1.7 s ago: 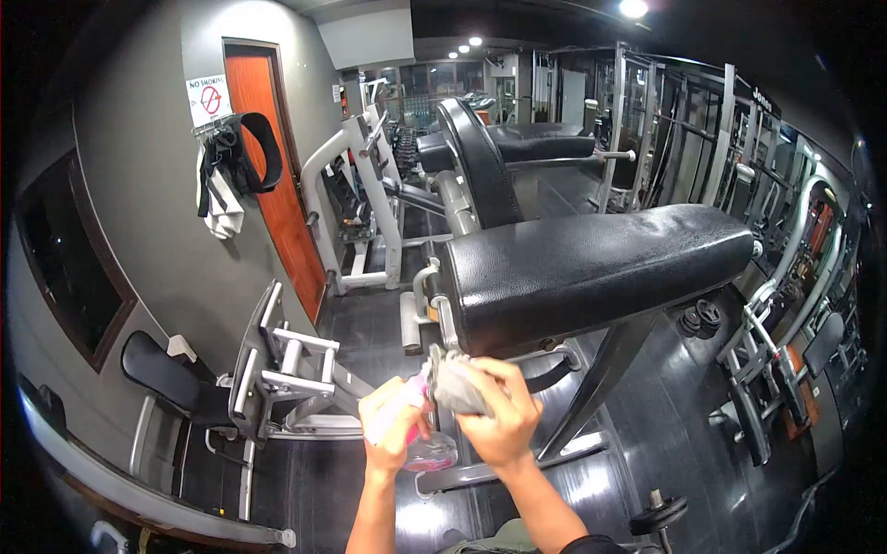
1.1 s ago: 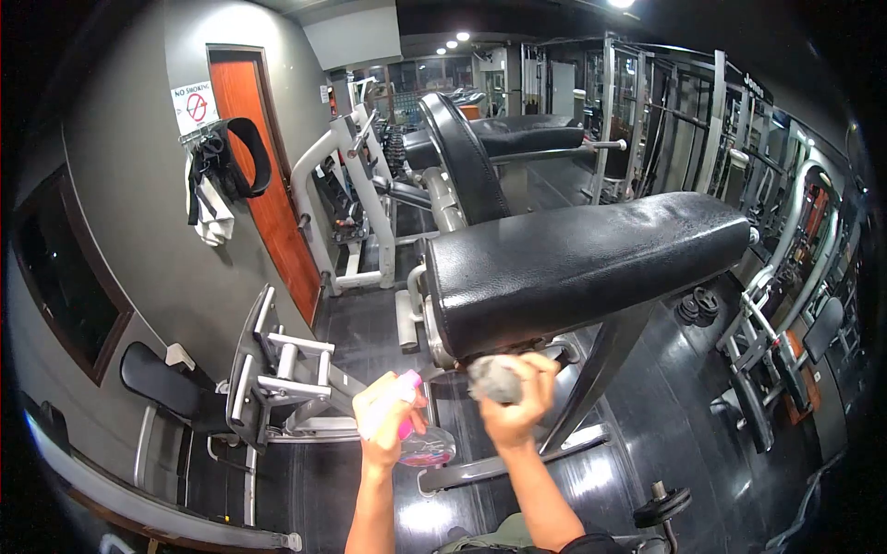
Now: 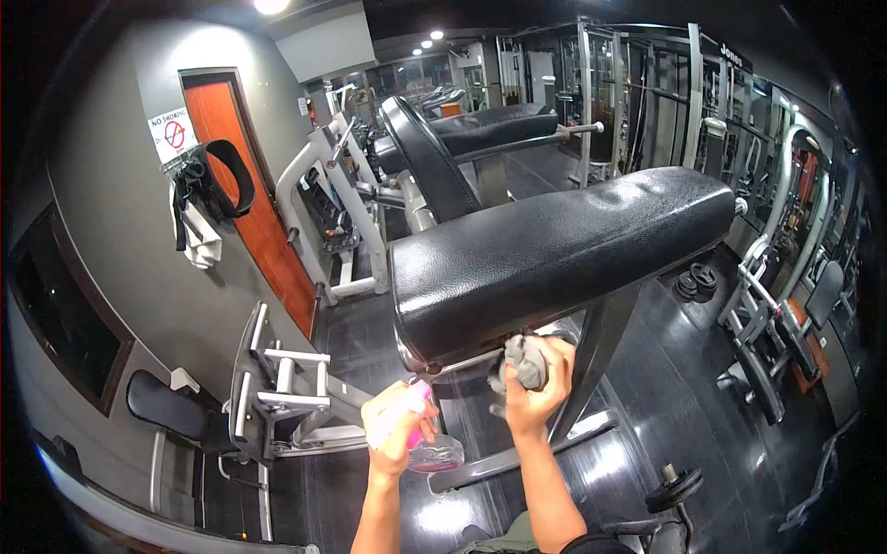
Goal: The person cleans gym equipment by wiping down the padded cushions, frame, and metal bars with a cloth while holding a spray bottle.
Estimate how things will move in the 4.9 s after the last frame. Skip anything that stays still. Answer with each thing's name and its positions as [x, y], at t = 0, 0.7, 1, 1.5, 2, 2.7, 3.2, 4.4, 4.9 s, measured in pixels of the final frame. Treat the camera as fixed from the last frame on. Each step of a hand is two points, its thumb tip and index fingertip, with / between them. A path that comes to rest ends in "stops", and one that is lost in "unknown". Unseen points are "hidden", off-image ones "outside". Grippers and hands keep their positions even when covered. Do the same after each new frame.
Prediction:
clear spray bottle with pink nozzle: [423, 432] [453, 430] [484, 419] [536, 398] [569, 393] [607, 380] [617, 379] [635, 340] [654, 323]
gray cleaning cloth: [523, 366] [598, 326] [541, 351] [548, 344] [564, 337] [643, 296] [652, 296] [695, 272] [703, 269]
left hand: [416, 406]/[431, 410] [455, 404]/[465, 408] [485, 392]/[492, 396] [533, 375]/[536, 379] [561, 369]/[564, 372] [602, 355]/[601, 361] [614, 352]/[612, 358] [642, 315]/[641, 325] [662, 300]/[656, 310]
right hand: [514, 357]/[540, 340] [583, 321]/[607, 303] [526, 357]/[545, 333] [541, 352]/[561, 324] [562, 353]/[574, 325] [634, 302]/[653, 277] [642, 299]/[660, 276] [684, 272]/[698, 261] [688, 270]/[704, 258]

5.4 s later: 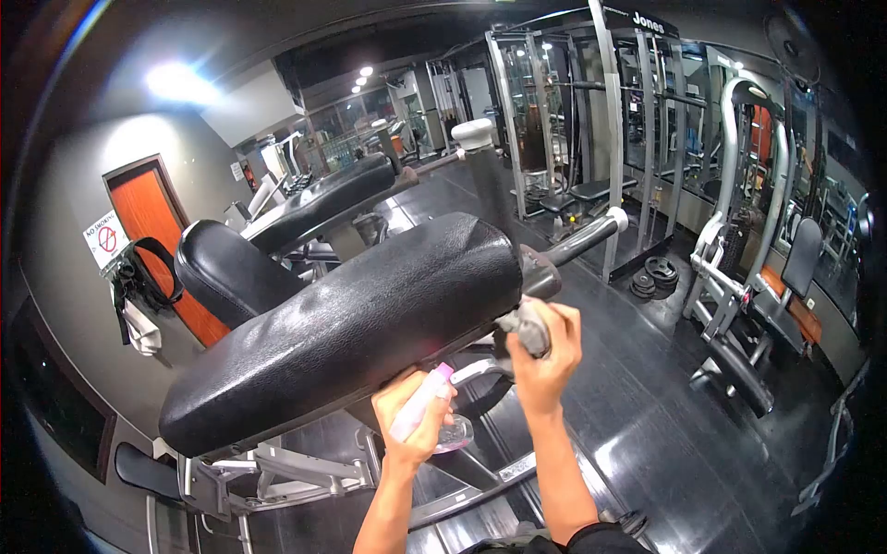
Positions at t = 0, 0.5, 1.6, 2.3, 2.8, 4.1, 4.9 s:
clear spray bottle with pink nozzle: [435, 411] [453, 393] [439, 411] [213, 511] [150, 471] [175, 426] [175, 423]
gray cleaning cloth: [527, 330] [554, 302] [526, 344] [281, 477] [179, 446] [166, 381] [170, 402]
left hand: [445, 387]/[451, 393] [461, 372]/[465, 372] [445, 389]/[449, 391] [189, 487]/[203, 476] [139, 424]/[155, 429] [193, 443]/[185, 410] [199, 449]/[184, 409]
right hand: [512, 330]/[530, 302] [541, 309]/[562, 283] [513, 362]/[528, 318] [294, 488]/[267, 461] [196, 454]/[158, 424] [165, 391]/[166, 380] [173, 413]/[167, 397]

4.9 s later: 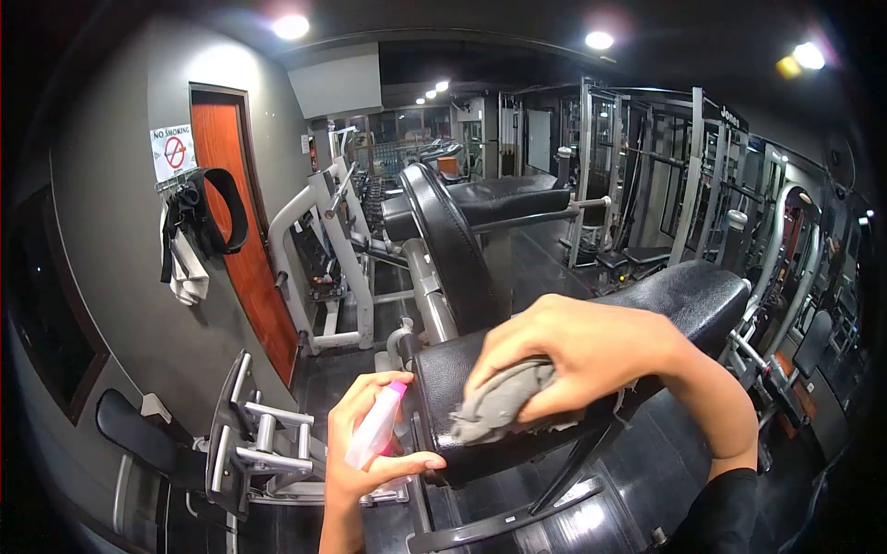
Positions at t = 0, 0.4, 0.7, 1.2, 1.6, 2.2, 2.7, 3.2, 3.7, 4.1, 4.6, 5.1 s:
clear spray bottle with pink nozzle: [377, 429] [376, 447] [393, 460] [413, 492] [440, 495] [551, 463] [568, 450] [568, 452] [608, 438] [657, 396] [666, 382] [669, 384]
gray cleaning cloth: [502, 397] [483, 334] [566, 380] [531, 373] [545, 311] [570, 310] [638, 320] [653, 325] [618, 298] [657, 290] [693, 298] [694, 300]
left hand: [445, 468]/[402, 407] [443, 463]/[398, 437] [448, 453]/[420, 448] [460, 474]/[444, 472] [474, 467]/[473, 469] [585, 426]/[573, 424] [595, 395]/[585, 386] [586, 399]/[580, 389] [627, 381]/[618, 371] [680, 339]/[662, 347] [677, 324]/[665, 331] [677, 334]/[661, 345]
right hand: [524, 413]/[480, 390] [495, 344]/[473, 324] [579, 389]/[544, 365] [551, 381]/[515, 359] [549, 320]/[532, 300] [583, 315]/[566, 295] [649, 321]/[622, 304] [664, 337]/[633, 322] [627, 316]/[605, 298] [665, 295]/[642, 283] [700, 308]/[670, 291] [705, 311]/[679, 299]

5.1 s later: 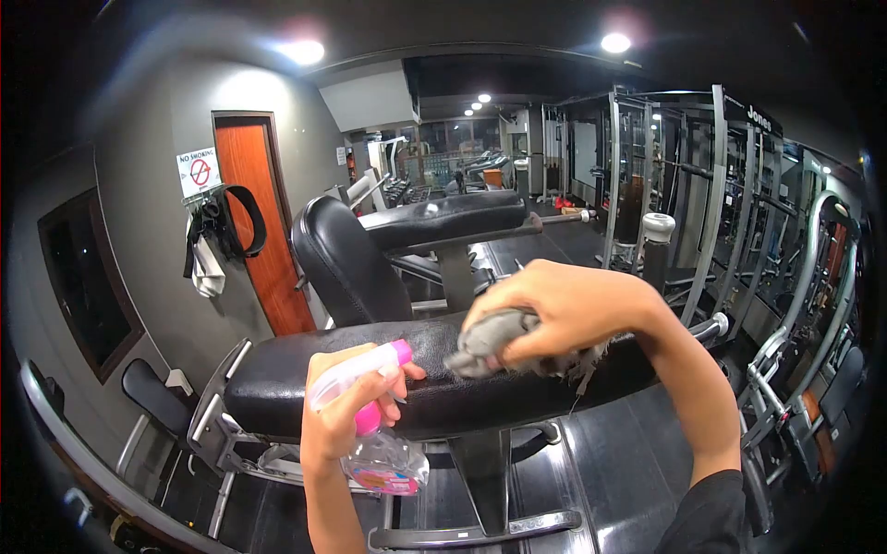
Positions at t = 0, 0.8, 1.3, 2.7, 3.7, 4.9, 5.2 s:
clear spray bottle with pink nozzle: [374, 422] [365, 416] [370, 418] [492, 404] [523, 395] stops
gray cleaning cloth: [499, 341] [558, 330] [565, 352] [623, 327] [601, 288] [657, 336] [652, 334]
left hand: [389, 372]/[408, 382] [383, 366]/[403, 379] [385, 366]/[405, 377] [539, 365]/[532, 375] [562, 346]/[560, 356] [567, 340]/[562, 353] [566, 339]/[558, 355]
right hand: [509, 358]/[478, 336] [563, 334]/[539, 315] [571, 363]/[536, 341] [611, 337]/[591, 319] [607, 289]/[612, 271] [655, 340]/[658, 315] [652, 334]/[656, 307]

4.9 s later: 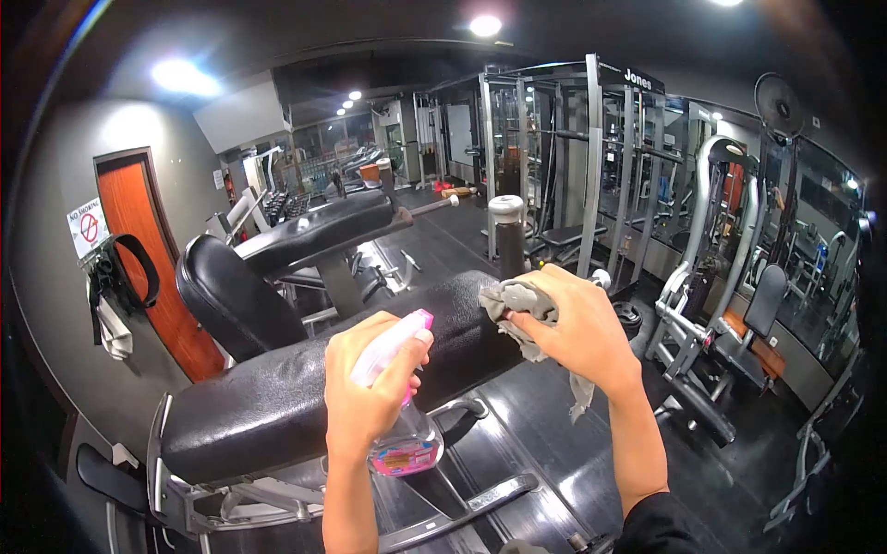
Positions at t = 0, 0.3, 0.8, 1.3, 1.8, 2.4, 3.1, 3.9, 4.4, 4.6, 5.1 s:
clear spray bottle with pink nozzle: [401, 399] [401, 397] [408, 406] [417, 505] [405, 508] [398, 537] [388, 537] [402, 528] [412, 527] [416, 527] [430, 537]
gray cleaning cloth: [521, 312] [516, 310] [507, 323] [475, 452] [463, 466] [404, 461] [405, 443] [421, 477] [418, 481] [426, 481] [431, 490]
left hand: [423, 337]/[425, 348] [421, 337]/[422, 350] [407, 357]/[409, 363] [406, 478]/[404, 480] [394, 484]/[394, 491] [382, 516]/[386, 509] [371, 516]/[383, 511] [383, 506]/[393, 505] [392, 508]/[400, 505] [397, 510]/[402, 503] [407, 524]/[415, 520]
right hand: [518, 316]/[518, 292] [515, 310]/[515, 285] [512, 337]/[503, 293] [484, 469]/[470, 441] [466, 472]/[465, 457] [420, 461]/[397, 454] [410, 449]/[401, 432] [439, 476]/[414, 477] [432, 480]/[410, 481] [440, 478]/[419, 482] [443, 487]/[422, 494]

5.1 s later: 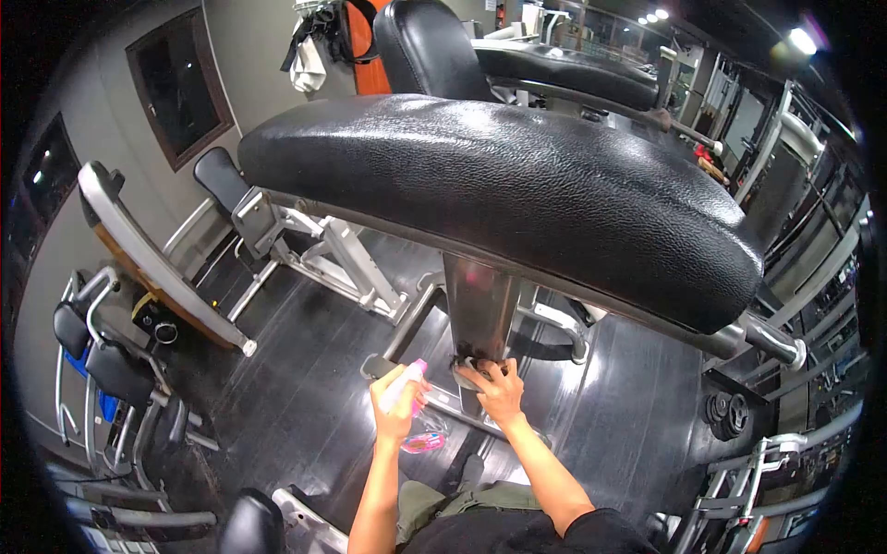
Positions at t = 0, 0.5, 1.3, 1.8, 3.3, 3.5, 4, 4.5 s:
clear spray bottle with pink nozzle: [414, 409] [411, 415] [385, 392] [390, 390] [399, 413] [404, 428] [414, 453] [418, 462]
gray cleaning cloth: [470, 373] [470, 375] [458, 398] [458, 390] [458, 405] [462, 407] [458, 404] [472, 411]
left hand: [412, 379]/[423, 382] [410, 386]/[420, 387] [391, 361]/[399, 372] [403, 364]/[408, 374] [409, 390]/[415, 395] [409, 406]/[415, 409] [414, 440]/[420, 442] [425, 448]/[426, 450]
right hand: [481, 381]/[459, 368] [482, 386]/[463, 373] [470, 383]/[462, 376] [469, 380]/[475, 382] [472, 390]/[461, 387] [475, 390]/[464, 387] [470, 391]/[461, 384] [480, 403]/[478, 398]

